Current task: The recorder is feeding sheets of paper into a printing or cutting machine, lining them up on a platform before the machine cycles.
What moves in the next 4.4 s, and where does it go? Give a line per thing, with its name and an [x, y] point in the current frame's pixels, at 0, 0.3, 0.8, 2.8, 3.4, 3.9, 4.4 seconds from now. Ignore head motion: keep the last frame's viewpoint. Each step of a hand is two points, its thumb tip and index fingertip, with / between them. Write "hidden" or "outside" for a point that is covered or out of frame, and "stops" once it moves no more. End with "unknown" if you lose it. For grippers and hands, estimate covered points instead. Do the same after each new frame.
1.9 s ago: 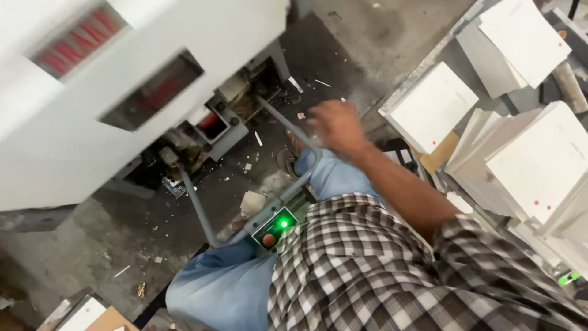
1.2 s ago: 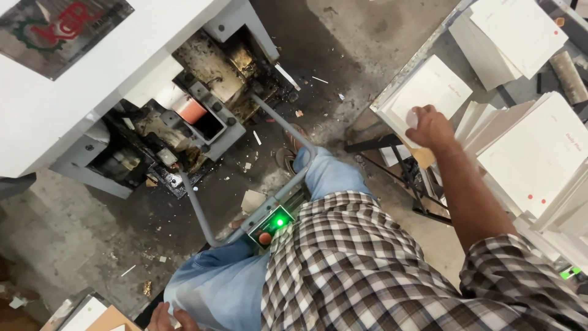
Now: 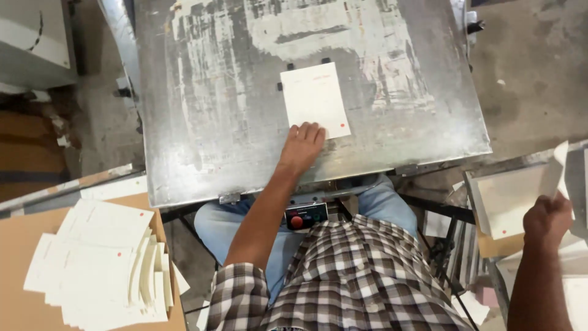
white printed sheet with red dot: [315, 101] [313, 112] [51, 228] hidden hidden hidden [116, 268]
white printed sheet with red dot: [556, 175] [447, 79] [315, 106] hidden hidden hidden [317, 91]
white printed sheet with red dot: [514, 202] [514, 202] [514, 202] [514, 202] [527, 188] [527, 189] [544, 186]
left hand: [310, 143]/[316, 125] [297, 141]/[304, 128] [75, 265]/[77, 254] unknown
right hand: [537, 197]/[534, 194] [446, 135]/[444, 125] [340, 141]/[324, 126] [417, 147]/[429, 133] [482, 213]/[502, 196] [485, 213]/[499, 196] [517, 207]/[515, 196]

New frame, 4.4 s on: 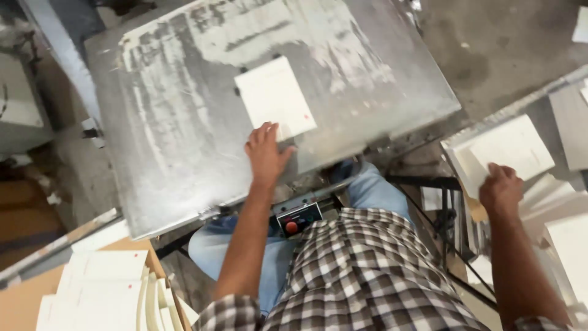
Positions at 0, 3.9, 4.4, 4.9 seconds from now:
white printed sheet with red dot: [511, 152] hidden [267, 78] [279, 120]
right hand: [491, 177]/[488, 166] [460, 192]/[473, 176] [459, 196]/[473, 176] [461, 191]/[472, 176]

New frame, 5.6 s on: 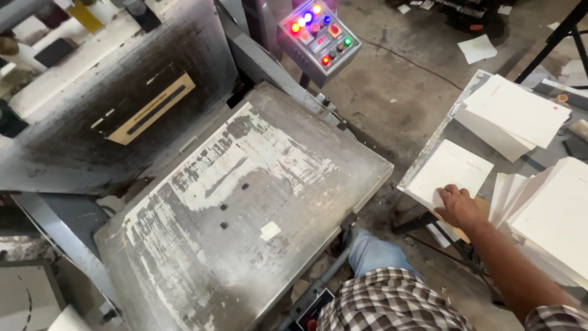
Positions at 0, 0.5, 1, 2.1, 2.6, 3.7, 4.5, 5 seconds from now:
white printed sheet with red dot: [449, 177] [447, 173] [454, 157] [287, 243] [303, 220] [270, 216] [264, 210] [267, 222]
right hand: [437, 211]/[439, 190] [438, 203]/[436, 188] [449, 178]/[447, 166] [329, 244]/[317, 234] [330, 233]/[321, 226] [297, 226]/[283, 220] [293, 221]/[276, 214] [295, 219]/[287, 212]

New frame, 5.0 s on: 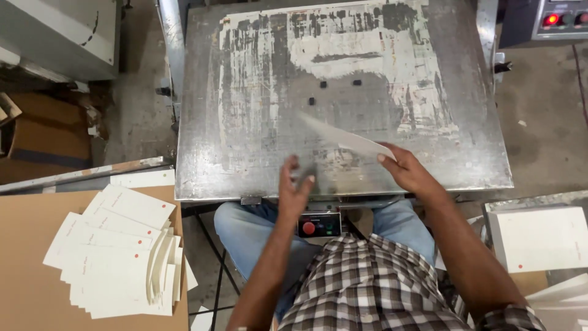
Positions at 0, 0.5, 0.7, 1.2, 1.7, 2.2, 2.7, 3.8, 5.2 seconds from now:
white printed sheet with red dot: [349, 140] [350, 152] [354, 152] [348, 148] [345, 152] [355, 156] [358, 131] [338, 122] [343, 121]
left hand: [311, 178]/[296, 157] [310, 160]/[310, 154] [311, 161]/[313, 154] [312, 163]/[312, 153] [309, 169]/[310, 158] [314, 164]/[314, 153] [339, 218]/[340, 209] [329, 249]/[331, 246] [333, 247]/[331, 246]
right hand: [379, 157]/[373, 146] [372, 160]/[376, 148] [375, 158]/[381, 142] [377, 155]/[376, 145] [374, 161]/[372, 151] [380, 170]/[374, 162] [382, 161]/[367, 136] [354, 159]/[345, 135] [350, 137]/[361, 116]

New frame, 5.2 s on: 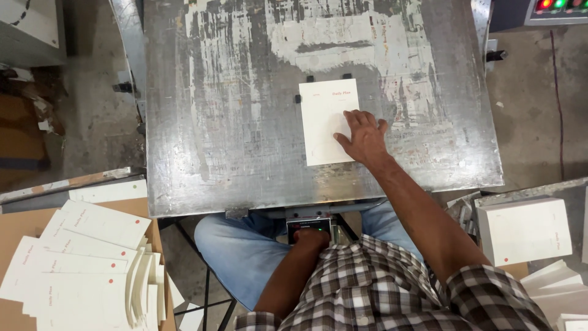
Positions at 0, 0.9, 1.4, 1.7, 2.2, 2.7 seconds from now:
white printed sheet with red dot: [528, 232] [528, 232] [528, 232] [533, 215] [531, 215] [537, 217]
left hand: [323, 247]/[321, 245] [322, 225]/[324, 216] [324, 226]/[327, 216] [324, 224]/[331, 212] [334, 226]/[337, 214] [340, 161]/[335, 133]
right hand: [338, 137]/[348, 114] [358, 165]/[360, 152] [473, 222]/[504, 209] [481, 226]/[497, 214] [485, 229]/[495, 217] [501, 234]/[503, 222]

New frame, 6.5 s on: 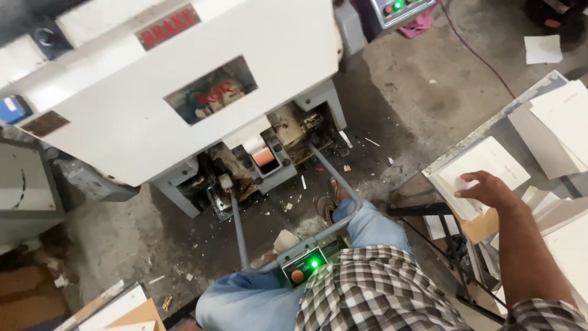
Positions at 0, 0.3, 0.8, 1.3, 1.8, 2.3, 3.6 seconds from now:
white printed sheet with red dot: hidden hidden [264, 156] [216, 184] outside outside hidden
white printed sheet with red dot: [485, 175] [489, 160] [502, 150] [308, 137] [268, 156] [269, 159] hidden
right hand: [457, 195]/[464, 179] [460, 183]/[465, 167] [492, 165]/[489, 165] [333, 166]/[318, 156] [294, 180]/[276, 172] [291, 189]/[275, 173] [351, 165]/[354, 160]

